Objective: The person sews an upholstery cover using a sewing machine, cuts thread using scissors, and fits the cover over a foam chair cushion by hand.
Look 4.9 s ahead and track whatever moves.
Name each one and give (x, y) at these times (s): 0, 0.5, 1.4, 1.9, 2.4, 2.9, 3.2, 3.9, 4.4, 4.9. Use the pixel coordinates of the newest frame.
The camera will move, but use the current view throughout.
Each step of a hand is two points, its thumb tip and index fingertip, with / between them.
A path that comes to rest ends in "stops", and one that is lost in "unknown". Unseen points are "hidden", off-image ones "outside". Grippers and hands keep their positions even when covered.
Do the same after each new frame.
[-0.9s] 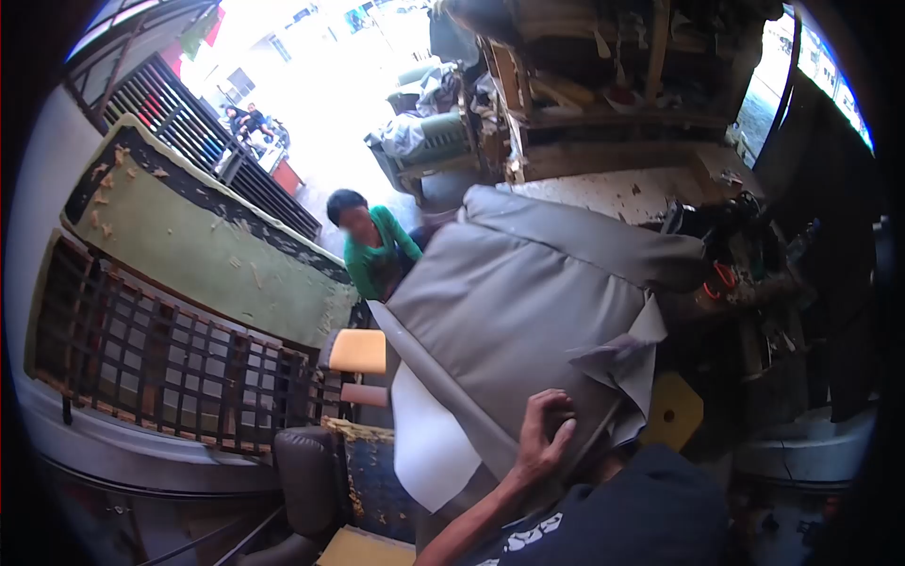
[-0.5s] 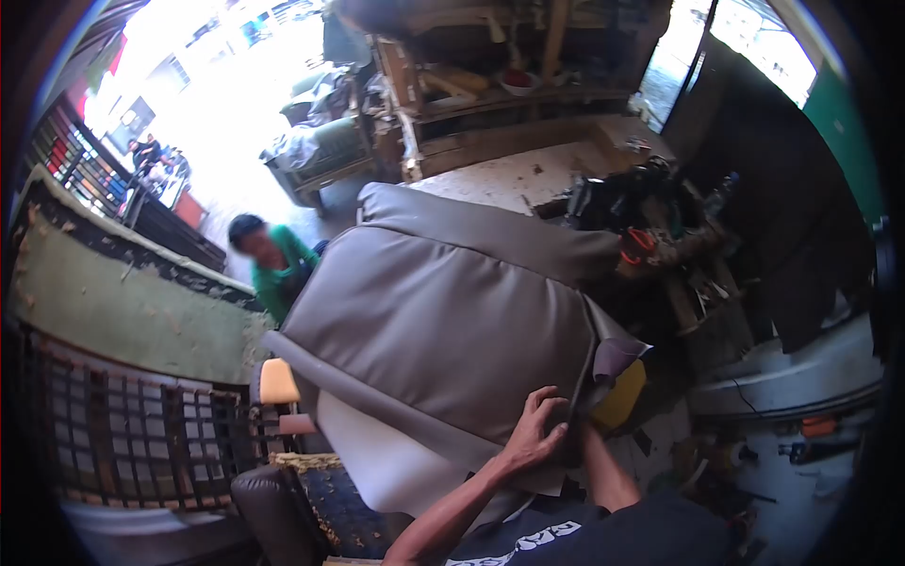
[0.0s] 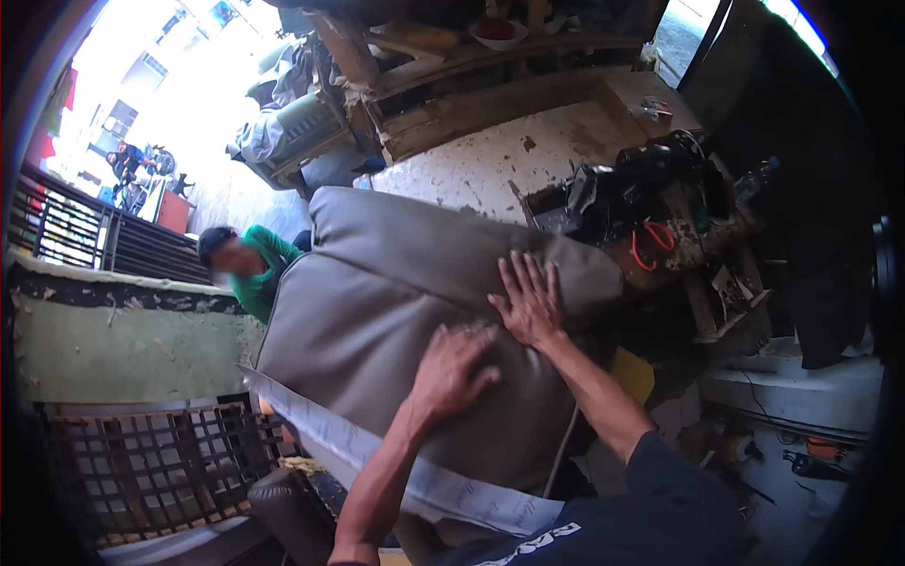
grey leather-covered chair cushion: (431, 347) (427, 320) (373, 360) (412, 388) (430, 404) (424, 407) (421, 393) (399, 332) (379, 318) (401, 316)
left hand: (495, 378)/(494, 337) (473, 357)/(468, 316) (256, 414)/(276, 404) (366, 500)/(381, 504) (347, 475)/(331, 467) (328, 465)/(321, 442) (304, 449)/(309, 434) (281, 335)/(271, 340) (350, 272)/(330, 250) (276, 282)/(268, 291)
right hand: (488, 294)/(500, 251) (506, 261)/(515, 229) (518, 265)/(523, 234) (553, 322)/(556, 317) (592, 372)/(598, 354) (573, 364)/(579, 327) (591, 322)/(604, 299) (477, 176)/(507, 157) (400, 241)/(407, 208) (533, 155)/(550, 154)

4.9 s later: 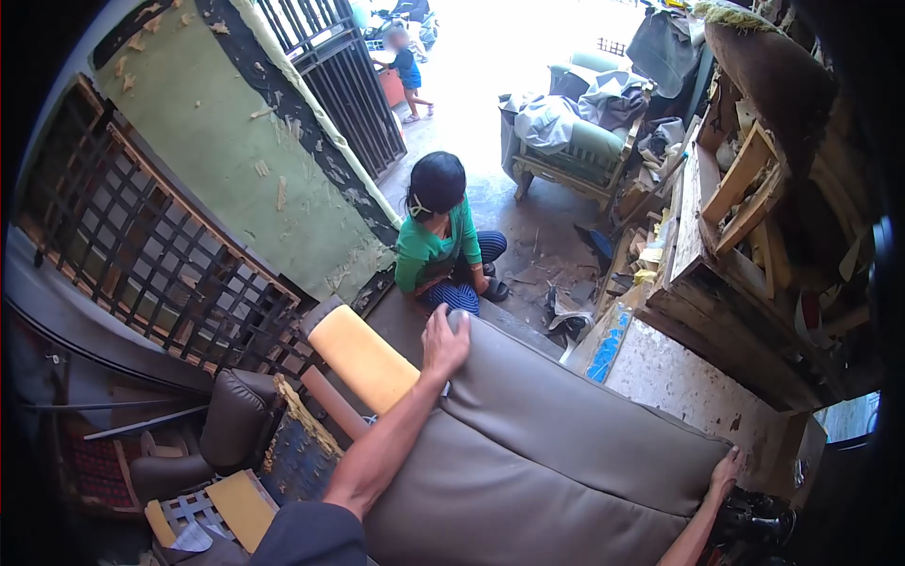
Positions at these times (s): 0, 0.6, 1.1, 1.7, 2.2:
grey leather-covered chair cushion: (537, 474) (548, 492) (599, 519) (586, 543) outside
left hand: (467, 317)/(446, 305) (452, 320)/(464, 327) (384, 301)/(413, 295) (337, 334)/(357, 336) (536, 363)/(563, 305)
right hand: (736, 444)/(740, 448) (732, 456)/(722, 460) (774, 498)/(760, 471) (756, 564)/(754, 532) unknown

